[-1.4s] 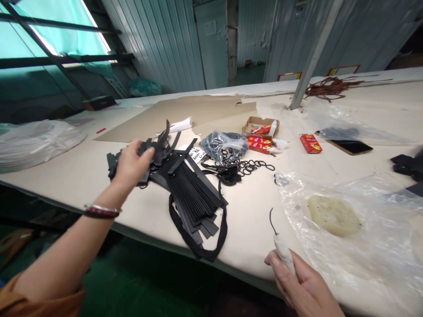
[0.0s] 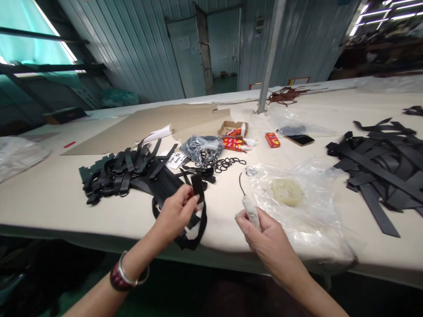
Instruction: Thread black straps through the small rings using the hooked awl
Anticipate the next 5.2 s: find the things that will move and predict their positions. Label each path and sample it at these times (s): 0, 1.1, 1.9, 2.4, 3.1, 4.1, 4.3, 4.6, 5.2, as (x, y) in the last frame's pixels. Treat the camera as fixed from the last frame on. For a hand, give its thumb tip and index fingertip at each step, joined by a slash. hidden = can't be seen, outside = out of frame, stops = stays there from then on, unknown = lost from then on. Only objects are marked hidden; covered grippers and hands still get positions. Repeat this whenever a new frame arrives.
white-handled hooked awl: (251, 211) (244, 157) (221, 185) (228, 209) (263, 219) (240, 248) (233, 248) (233, 242) (232, 246)
black strap: (197, 188) (215, 202) (215, 201) (225, 204) (235, 224) (211, 214) (211, 218) (211, 226) (214, 222)
small black ring: hidden hidden (214, 190) (225, 201) (246, 221) (230, 261) (227, 270) (222, 283) (224, 284)
left hand: (198, 197)/(196, 201) (214, 205)/(221, 214) (215, 201)/(221, 211) (223, 208)/(223, 221) (229, 232)/(231, 229) (226, 253)/(233, 238) (231, 262)/(237, 248) (222, 256)/(233, 266) (226, 259)/(231, 257)
right hand: (237, 216)/(239, 223) (242, 162)/(245, 160) (216, 188)/(219, 192) (235, 209)/(226, 206) (256, 223)/(253, 225) (233, 253)/(237, 260) (226, 252)/(235, 260) (222, 245)/(232, 257) (220, 249)/(229, 259)

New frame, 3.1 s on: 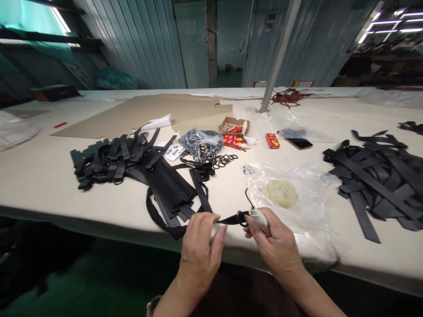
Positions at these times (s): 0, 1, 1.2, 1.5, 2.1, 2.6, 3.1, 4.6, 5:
white-handled hooked awl: (258, 217) (233, 243) (226, 242) (226, 237) (225, 241) (225, 256) (227, 302) (238, 249) (237, 252)
black strap: (230, 220) (207, 209) (206, 213) (205, 221) (209, 217) (210, 218) (217, 220) stops
small black ring: (241, 218) (223, 255) (219, 263) (213, 275) (214, 276) (216, 277) hidden (220, 283) (220, 287)
left hand: (224, 227)/(226, 225) (219, 247)/(227, 234) (223, 256)/(230, 243) (215, 250)/(225, 259) (219, 253)/(223, 251) (219, 255)/(226, 259) (226, 263)/(234, 259) (224, 258)/(230, 266) (225, 262)/(231, 270)
right hand: (250, 221)/(247, 222) (226, 247)/(229, 255) (219, 246)/(227, 254) (216, 239)/(224, 251) (213, 243)/(221, 253) (230, 260)/(218, 252) (234, 274)/(224, 273) (222, 250)/(226, 264) (222, 253)/(228, 266)

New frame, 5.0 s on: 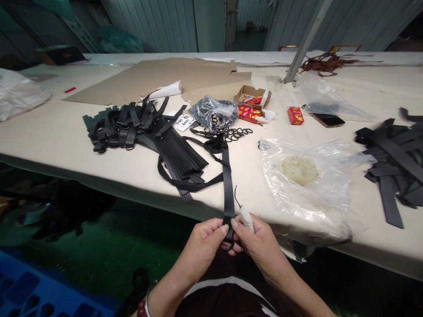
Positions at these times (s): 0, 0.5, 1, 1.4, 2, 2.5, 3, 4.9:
white-handled hooked awl: (247, 218) (247, 218) (246, 218) (360, 186) (355, 172) (400, 186) (354, 201) outside
black strap: (228, 187) (228, 187) (231, 186) (228, 174) (236, 166) (238, 171) (250, 182) (239, 181)
small black ring: (227, 245) (228, 246) (229, 239) (234, 206) (242, 193) hidden hidden hidden
left hand: (235, 225)/(240, 233) (235, 226)/(242, 232) (239, 222)/(240, 233) (233, 197)/(235, 198) (242, 187)/(246, 187) (240, 198)/(252, 190) (245, 213)/(271, 198) (244, 209)/(245, 223)
right hand: (231, 217)/(235, 229) (231, 219)/(235, 229) (234, 216)/(237, 226) (373, 173)/(335, 178) (340, 161)/(333, 170) (403, 171)/(392, 181) (351, 182)/(319, 195) (413, 157)/(374, 191)

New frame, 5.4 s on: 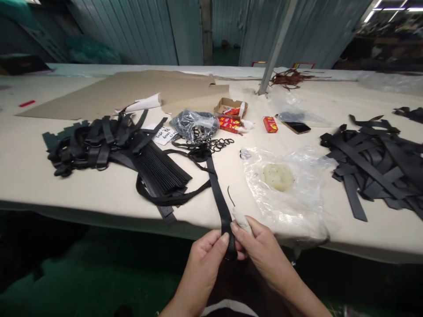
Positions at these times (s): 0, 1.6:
white-handled hooked awl: (241, 221) (254, 221)
left hand: (230, 232)/(242, 237) (238, 235)/(240, 226)
right hand: (230, 221)/(241, 239) (239, 223)/(237, 234)

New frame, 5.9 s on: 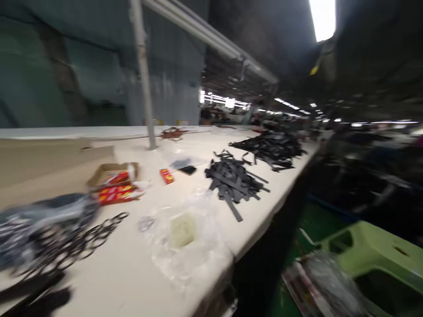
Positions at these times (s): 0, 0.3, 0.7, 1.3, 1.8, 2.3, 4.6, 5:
white-handled hooked awl: hidden hidden hidden (168, 307) (145, 297) (103, 242) hidden hidden

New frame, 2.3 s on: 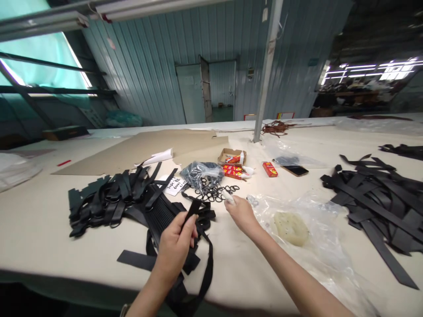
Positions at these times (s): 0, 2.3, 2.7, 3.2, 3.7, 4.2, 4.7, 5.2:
white-handled hooked awl: (229, 199) hidden hidden hidden (235, 243) (292, 221) (275, 297) outside
black strap: (190, 214) (235, 244) (228, 244) (220, 245) (211, 246) (235, 222) (232, 237) (237, 256)
small black ring: hidden (241, 245) (232, 248) (221, 252) (208, 256) (259, 223) (251, 291) outside
left hand: (195, 216)/(198, 223) (243, 246)/(246, 258) unknown

